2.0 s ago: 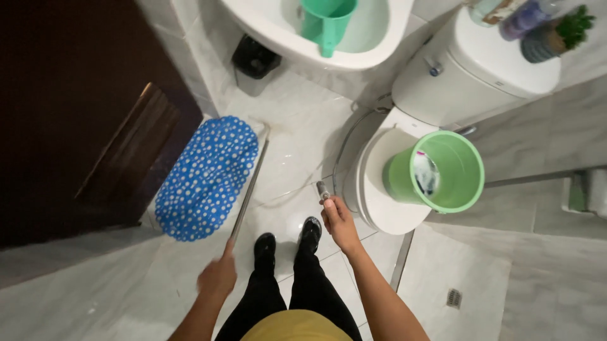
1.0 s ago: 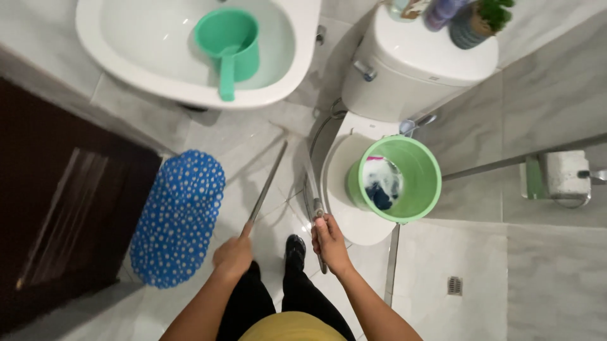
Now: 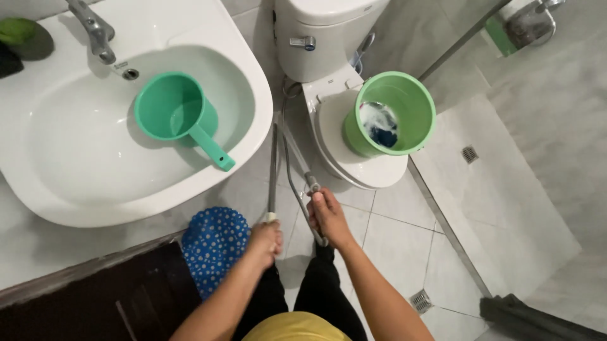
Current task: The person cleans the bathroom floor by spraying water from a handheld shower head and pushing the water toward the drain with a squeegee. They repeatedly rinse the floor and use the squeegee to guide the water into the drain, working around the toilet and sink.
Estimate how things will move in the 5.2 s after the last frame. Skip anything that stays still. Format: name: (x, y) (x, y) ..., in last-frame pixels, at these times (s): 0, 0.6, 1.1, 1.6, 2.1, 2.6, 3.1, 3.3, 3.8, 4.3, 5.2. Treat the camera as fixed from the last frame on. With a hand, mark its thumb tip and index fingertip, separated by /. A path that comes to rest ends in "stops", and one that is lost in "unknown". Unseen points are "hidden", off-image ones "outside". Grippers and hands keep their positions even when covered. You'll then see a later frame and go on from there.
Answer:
long-handled floor squeegee: (273, 175) (285, 171) (309, 150) (308, 141) (316, 142) (287, 179) (263, 196) (260, 199) (256, 193) (255, 185) (276, 247)
chrome handheld sprayer with hose: (315, 191) (362, 168) (373, 152) (379, 152) (378, 157) (359, 176) (322, 206) (327, 205) (328, 206) (329, 217) (330, 272)
left hand: (277, 222)/(279, 227) (309, 216)/(312, 217) (326, 198)/(328, 203) (313, 194)/(312, 201) (326, 187)/(329, 195) (289, 233)/(287, 228) (258, 238)/(258, 238) (257, 248)/(252, 229) (250, 238)/(245, 224) (247, 222)/(243, 209) (273, 317)/(265, 297)
right hand: (318, 192)/(309, 196) (366, 170)/(355, 174) (377, 154)/(366, 160) (384, 154)/(373, 159) (382, 160)/(373, 165) (361, 179)/(354, 183) (326, 211)/(319, 214) (330, 207)/(322, 212) (330, 208)/(322, 211) (332, 219)/(323, 220) (334, 278)/(329, 271)

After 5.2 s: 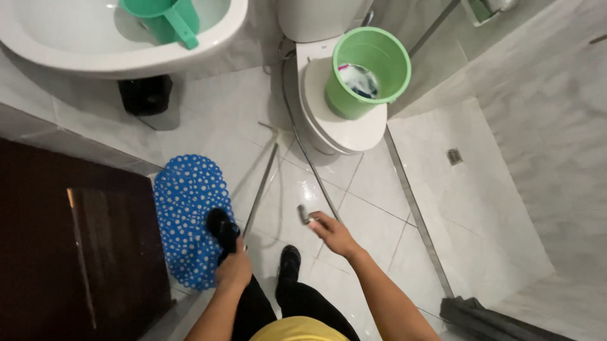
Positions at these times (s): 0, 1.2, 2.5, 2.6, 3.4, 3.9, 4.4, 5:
long-handled floor squeegee: (260, 192) (193, 162) (197, 145) (196, 161) (212, 178) (240, 161) (261, 217) (267, 193)
chrome handheld sprayer with hose: (307, 218) (257, 195) (262, 175) (262, 175) (283, 184) (327, 199) (329, 228) (320, 237)
left hand: (241, 258)/(238, 239) (193, 218)/(189, 205) (194, 216)/(191, 185) (186, 237)/(183, 208) (186, 248)/(189, 227) (213, 225)/(219, 200) (201, 257)/(217, 240) (208, 213)/(217, 204)
right hand: (310, 224)/(307, 219) (261, 199)/(254, 201) (262, 177)/(260, 182) (263, 179)/(260, 183) (285, 187)/(279, 192) (337, 195)/(322, 198) (347, 227)/(332, 223) (337, 241)/(321, 230)

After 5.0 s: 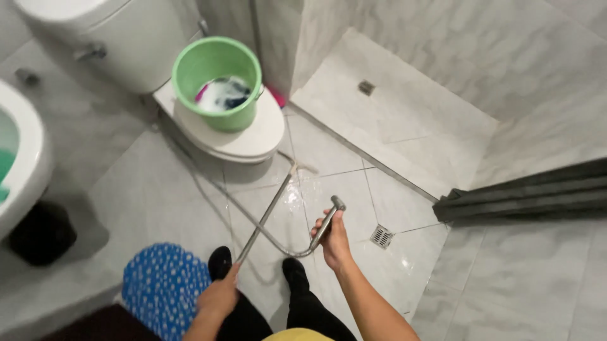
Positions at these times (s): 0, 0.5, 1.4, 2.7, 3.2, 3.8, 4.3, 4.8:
long-handled floor squeegee: (264, 220) (235, 186) (287, 205) (291, 239) (276, 258) (261, 296) (275, 329) (242, 205)
chrome handheld sprayer with hose: (328, 219) (323, 211) (313, 238) (317, 288) outside outside outside (275, 284)
left hand: (236, 278)/(236, 264) (176, 238)/(186, 221) (227, 232)/(242, 220) (219, 258)/(234, 247) (206, 258)/(216, 249) (197, 266)/(215, 263) (217, 297)/(221, 294) (178, 231)/(177, 226)
right hand: (342, 211)/(325, 212) (341, 207)/(326, 204) (328, 244)/(322, 230) (327, 296)/(326, 286) outside outside outside (285, 288)/(282, 272)

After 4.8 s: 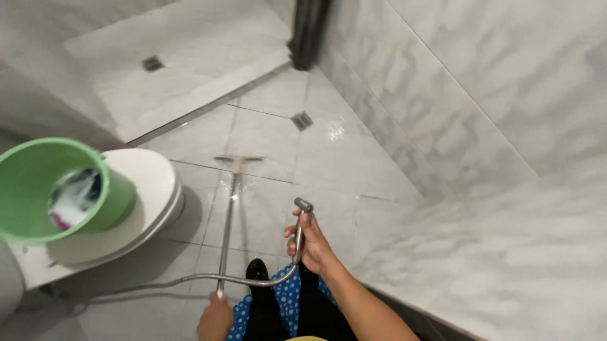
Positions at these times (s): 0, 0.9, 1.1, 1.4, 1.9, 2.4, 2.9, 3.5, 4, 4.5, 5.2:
long-handled floor squeegee: (228, 232) (240, 236) (240, 246) (241, 237) (202, 243) (195, 237) (191, 197) (188, 185) (218, 182) (217, 163) (267, 229)
chrome handheld sprayer with hose: (302, 223) (305, 190) (306, 166) (299, 160) (258, 190) (258, 197) (216, 198) (205, 212) (207, 183) (206, 182) (246, 264)
left hand: (223, 300)/(218, 300) (257, 300)/(253, 302) (263, 311)/(258, 313) (261, 293)/(258, 298) (209, 302)/(207, 304) (214, 309)/(205, 290) (225, 263)/(205, 257) (220, 235)/(217, 238) (211, 198)/(211, 194) (203, 191)/(219, 185) (251, 269)/(257, 262)
right hand: (307, 214)/(295, 213) (309, 180)/(297, 186) (308, 171)/(296, 166) (304, 169)/(286, 159) (268, 186)/(252, 183) (264, 184)/(254, 193) (218, 180)/(213, 192) (194, 188)/(199, 204) (189, 187)/(211, 194) (223, 186)/(189, 162) (296, 239)/(300, 240)

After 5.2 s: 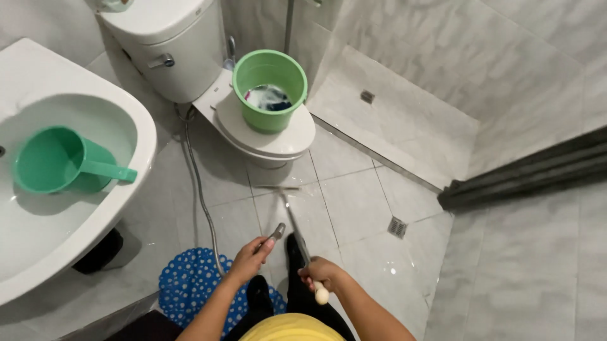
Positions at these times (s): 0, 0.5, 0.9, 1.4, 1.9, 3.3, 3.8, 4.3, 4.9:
long-handled floor squeegee: (301, 242) (288, 248) (283, 216) (328, 203) (302, 167) (330, 190) (273, 145) (261, 146) (260, 147)
chrome handheld sprayer with hose: (271, 237) (239, 254) (241, 251) (289, 245) (300, 224) (311, 210) (281, 227) (260, 231) (261, 235)
left hand: (270, 243)/(274, 245) (243, 257)/(242, 261) (243, 259)/(249, 261) (296, 250)/(294, 253) (306, 225)/(302, 228) (316, 212)/(313, 217) (288, 228)/(281, 230) (268, 235)/(262, 235) (270, 242)/(265, 240)
right hand: (303, 272)/(304, 276) (340, 274)/(339, 263) (326, 241)/(321, 234) (386, 212)/(376, 205) (352, 183)/(340, 173) (380, 221)/(371, 208) (313, 174)/(306, 163) (305, 175)/(300, 165) (306, 168)/(304, 162)

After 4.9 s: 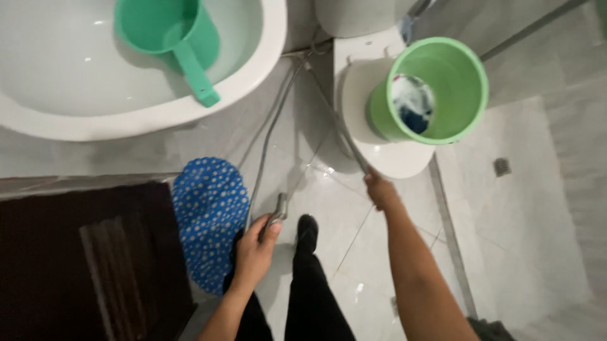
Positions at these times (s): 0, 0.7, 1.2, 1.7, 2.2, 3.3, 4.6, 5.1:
long-handled floor squeegee: (340, 125) (338, 159) (330, 254) (307, 273) (327, 233) (327, 266) (396, 327) (426, 340)
chrome handheld sprayer with hose: (275, 215) (300, 238) (278, 246) (260, 242) (267, 274) (329, 211) (381, 250) (395, 271)
left hand: (277, 231)/(274, 221) (300, 248)/(297, 237) (275, 254)/(273, 242) (255, 248)/(252, 247) (265, 278)/(259, 271) (324, 213)/(321, 212) (377, 250)/(366, 250) (392, 271)/(382, 272)
right hand: (366, 181)/(368, 172) (352, 228)/(357, 216) (320, 329)/(327, 319) outside/(292, 335) (298, 286)/(308, 279) (280, 295)/(282, 297) outside outside

